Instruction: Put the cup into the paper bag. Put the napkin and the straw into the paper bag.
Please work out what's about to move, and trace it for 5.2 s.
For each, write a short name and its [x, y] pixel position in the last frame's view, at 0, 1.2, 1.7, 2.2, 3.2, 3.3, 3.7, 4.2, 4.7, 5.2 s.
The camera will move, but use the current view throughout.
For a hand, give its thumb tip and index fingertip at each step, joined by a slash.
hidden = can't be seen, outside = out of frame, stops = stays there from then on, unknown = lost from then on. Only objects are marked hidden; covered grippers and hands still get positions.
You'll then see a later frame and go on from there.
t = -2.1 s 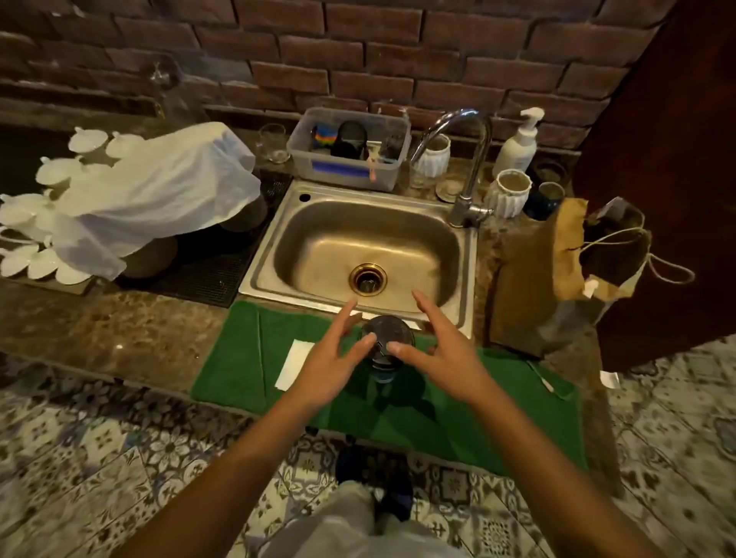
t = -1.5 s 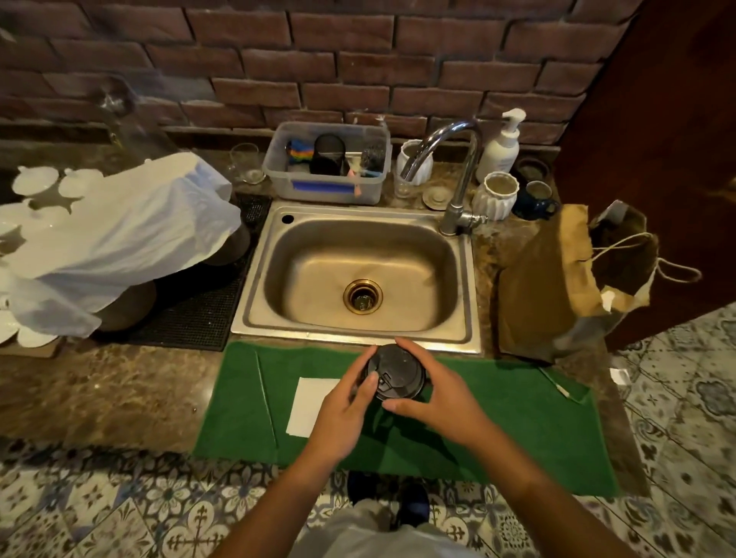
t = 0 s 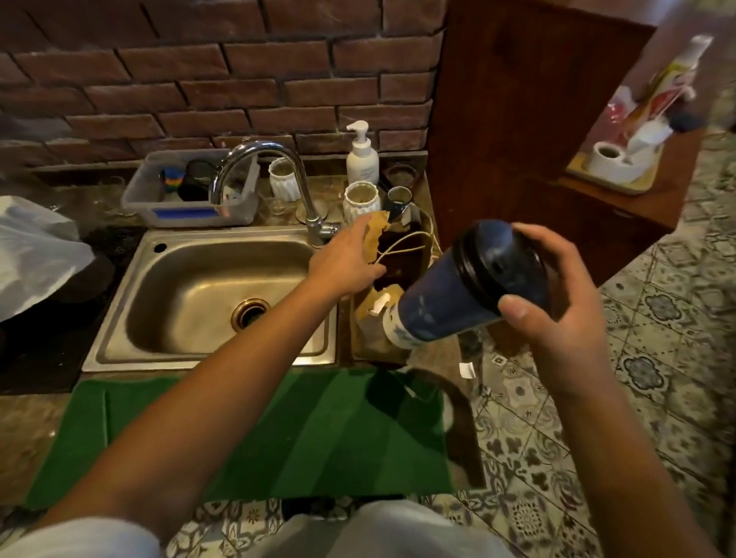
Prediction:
blue cup with black lid: [466, 288] [384, 274] [368, 279] stops
brown paper bag: [385, 293] [390, 310] [380, 312] [373, 308] [372, 301] stops
white napkin: [155, 439] [155, 439] [155, 439] [155, 439] [155, 439] [155, 439] [153, 440] [157, 444] [137, 407] [179, 355]
thin wrapped straw: [106, 416] [106, 416] [106, 416] [106, 416] [106, 416] [106, 416] [106, 416] [96, 429] [80, 363] [166, 304]
left hand: [385, 268]/[372, 211] [337, 283]/[336, 262] [338, 280]/[328, 256] [345, 269]/[323, 245] [100, 438]/[71, 415] [100, 440]/[73, 418] [112, 440]/[91, 414] [94, 443]/[103, 408] [82, 377]/[104, 361] [160, 335]/[173, 334]
right hand: [506, 300]/[523, 225] [388, 295]/[393, 248] [367, 295]/[383, 255] [365, 266]/[373, 244] [143, 457]/[166, 368] [144, 446]/[165, 375] [145, 441]/[168, 394] [162, 425]/[169, 423] [134, 388]/[136, 383] [202, 326]/[221, 289]

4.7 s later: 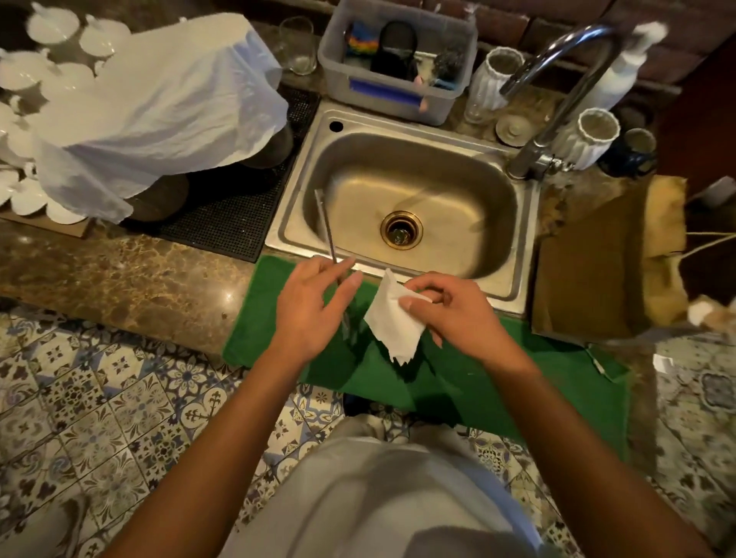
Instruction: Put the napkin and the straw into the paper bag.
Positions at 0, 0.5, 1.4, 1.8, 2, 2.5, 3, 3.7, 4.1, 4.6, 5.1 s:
brown paper bag: [621, 265] [621, 265] [621, 265] [610, 292] [615, 291] [620, 301] [622, 294] [615, 287] [633, 281] [625, 284] [622, 282]
white napkin: [394, 318] [555, 301] outside outside outside [692, 280] [656, 299] [666, 311] [666, 311] [666, 311] hidden
thin wrapped straw: [332, 253] [539, 235] [606, 218] [626, 213] [614, 207] [596, 219] [594, 211] [603, 212] [686, 178] [666, 182] outside
left hand: [355, 274]/[352, 257] [552, 275]/[556, 276] [718, 257]/[665, 202] [656, 241]/[651, 231] [633, 244]/[645, 252] [622, 252]/[614, 237] [619, 240]/[610, 221] [620, 244]/[603, 219] [645, 243]/[663, 188] [643, 245]/[671, 201] [632, 240]/[624, 170]
right hand: [403, 299]/[402, 294] [606, 279]/[604, 234] outside outside outside [693, 281]/[662, 257] [668, 301]/[635, 299] [679, 283]/[648, 275] outside [706, 146]/[688, 171] outside

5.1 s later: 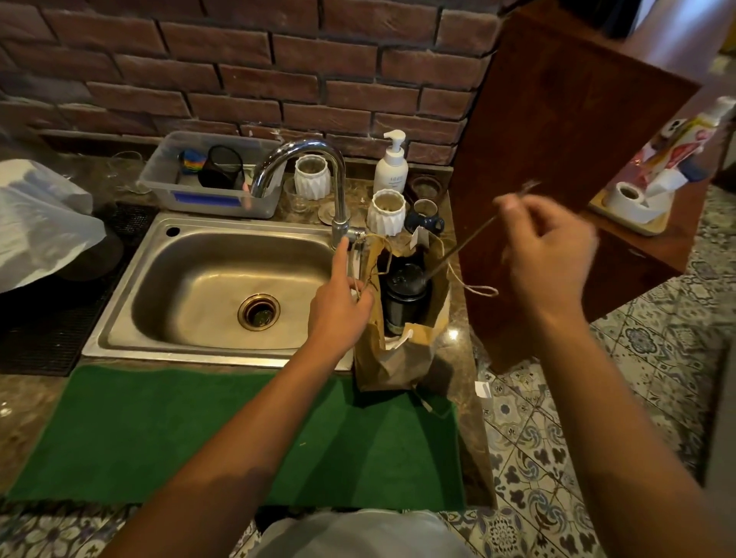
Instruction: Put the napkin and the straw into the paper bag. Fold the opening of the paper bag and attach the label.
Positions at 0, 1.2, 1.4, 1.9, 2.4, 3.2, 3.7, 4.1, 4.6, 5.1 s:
brown paper bag: [400, 322] [377, 330] [363, 340] [295, 381] [248, 408] [304, 411] [307, 418] [304, 422] [304, 449] [304, 429]
left hand: [369, 287]/[340, 235] [357, 272]/[366, 232] [353, 280]/[375, 244] [288, 310]/[304, 293] [185, 381]/[188, 324] [242, 363]/[249, 350] [245, 373]/[245, 380] [225, 373]/[244, 341] [295, 416]/[274, 432] [292, 411]/[273, 413]
right hand: [511, 197]/[503, 197] [437, 318]/[435, 248] [405, 325]/[400, 254] [336, 344]/[338, 328] [301, 343]/[296, 338] [366, 354]/[354, 352] [315, 332]/[322, 361] [292, 367]/[296, 373] [300, 428]/[313, 409] [315, 401]/[322, 394]

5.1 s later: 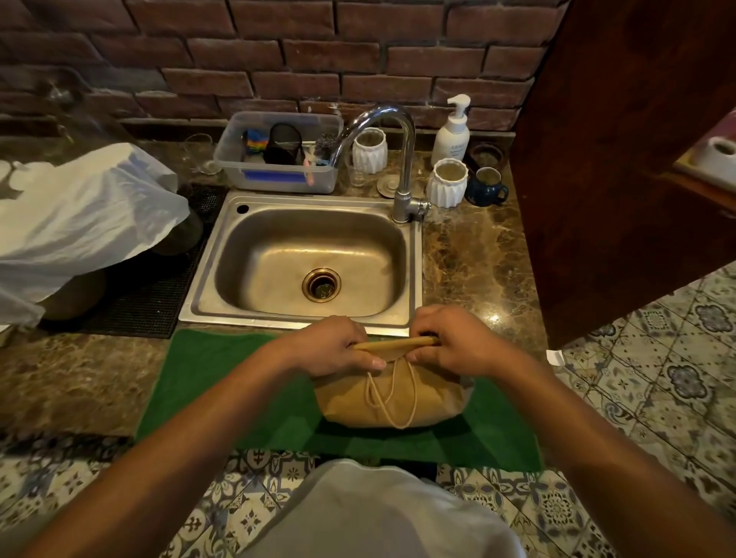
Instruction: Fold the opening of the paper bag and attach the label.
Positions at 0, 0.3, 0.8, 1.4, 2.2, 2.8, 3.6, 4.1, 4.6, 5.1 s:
brown paper bag: [393, 385] [398, 379] [396, 378] [394, 366] [408, 375] [403, 375] [390, 366] [405, 366] [412, 362] [420, 368]
left hand: [388, 366]/[365, 369] [376, 352]/[367, 354] [374, 344]/[365, 343] [389, 321]/[373, 328] [358, 318]/[348, 328] [389, 318]/[384, 325] [391, 315]/[375, 327] [373, 326]/[352, 335] [361, 317]/[362, 322] [418, 334]/[408, 337]
right hand: [406, 359]/[412, 352] [405, 357]/[410, 346] [391, 329]/[405, 339] [388, 328]/[394, 322] [407, 320]/[415, 326] [407, 319]/[413, 327] [428, 313]/[434, 327] [451, 305]/[451, 315] [461, 304]/[457, 313] [464, 313]/[462, 321]

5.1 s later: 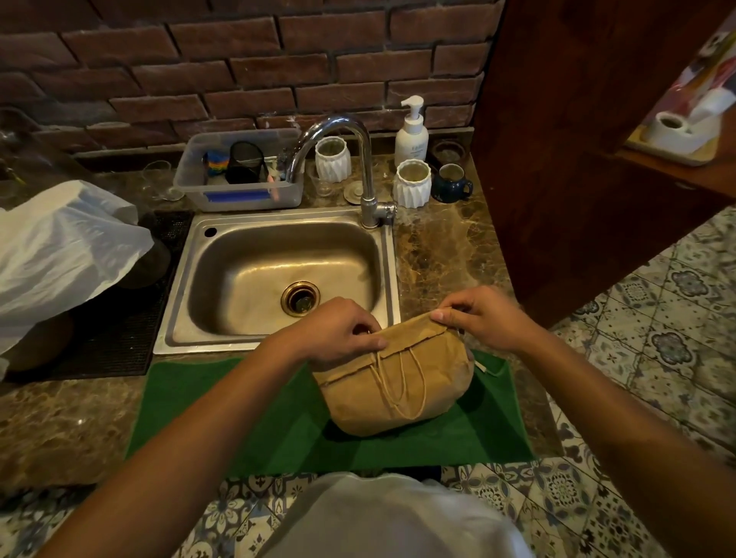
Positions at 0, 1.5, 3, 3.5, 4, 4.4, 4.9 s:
brown paper bag: [396, 375] [425, 357] [414, 356] [421, 347] [425, 342] stops
small white label: hidden [537, 343] [478, 303] [424, 330] [424, 336] [421, 336] [418, 337]
left hand: [389, 341]/[381, 345] [407, 333]/[399, 346] [396, 335]/[392, 351] [397, 340]/[400, 346] [400, 341]/[414, 334] [398, 337]/[415, 340] [400, 330]/[410, 342]
right hand: [433, 314]/[434, 322] [526, 348]/[543, 351] [468, 314]/[469, 313] [415, 334]/[419, 341] [412, 334]/[421, 342] [409, 335]/[417, 342] [403, 332]/[420, 357]

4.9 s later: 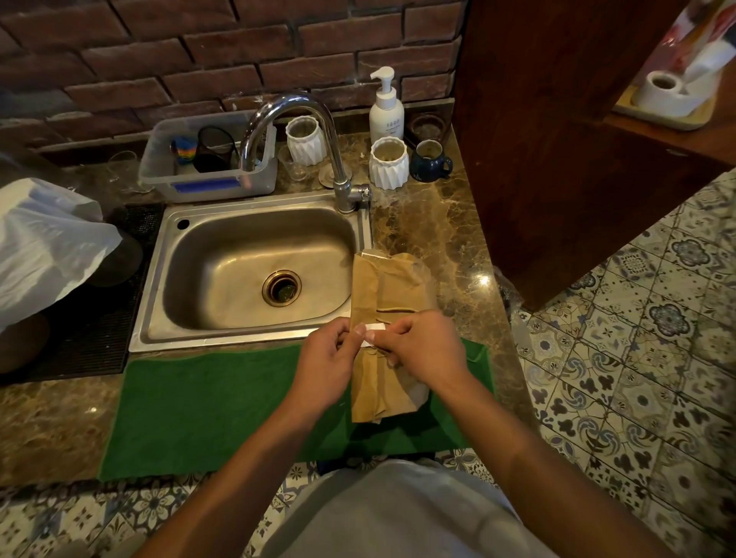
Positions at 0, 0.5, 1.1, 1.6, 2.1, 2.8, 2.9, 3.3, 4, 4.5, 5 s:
brown paper bag: [390, 336] [379, 343] [397, 362] [401, 371] [395, 366] [397, 369] [398, 370] [394, 363] [393, 368] [394, 368] [401, 364]
small white label: [373, 334] [368, 336] [383, 333] [387, 339] [383, 334] [391, 341] [391, 342] [389, 336] [386, 335] [388, 336] [395, 328]
left hand: [362, 324]/[372, 336] [357, 322]/[359, 334] [380, 331]/[373, 336] [386, 329]/[371, 339] [385, 341]/[364, 337] [384, 351]/[369, 340] [386, 351]/[369, 338] [386, 348]/[364, 339] [385, 347]/[364, 340] [391, 334]/[372, 333] [368, 332]/[354, 335]
right hand: [364, 326]/[384, 351] [380, 337]/[418, 355] [381, 331]/[389, 322] [380, 341]/[387, 334] [382, 343]/[387, 335] [376, 333]/[381, 328] [376, 334]/[382, 331] [380, 325]/[386, 329] [384, 347]/[394, 333] [391, 336]/[399, 337] [418, 328]/[424, 328]

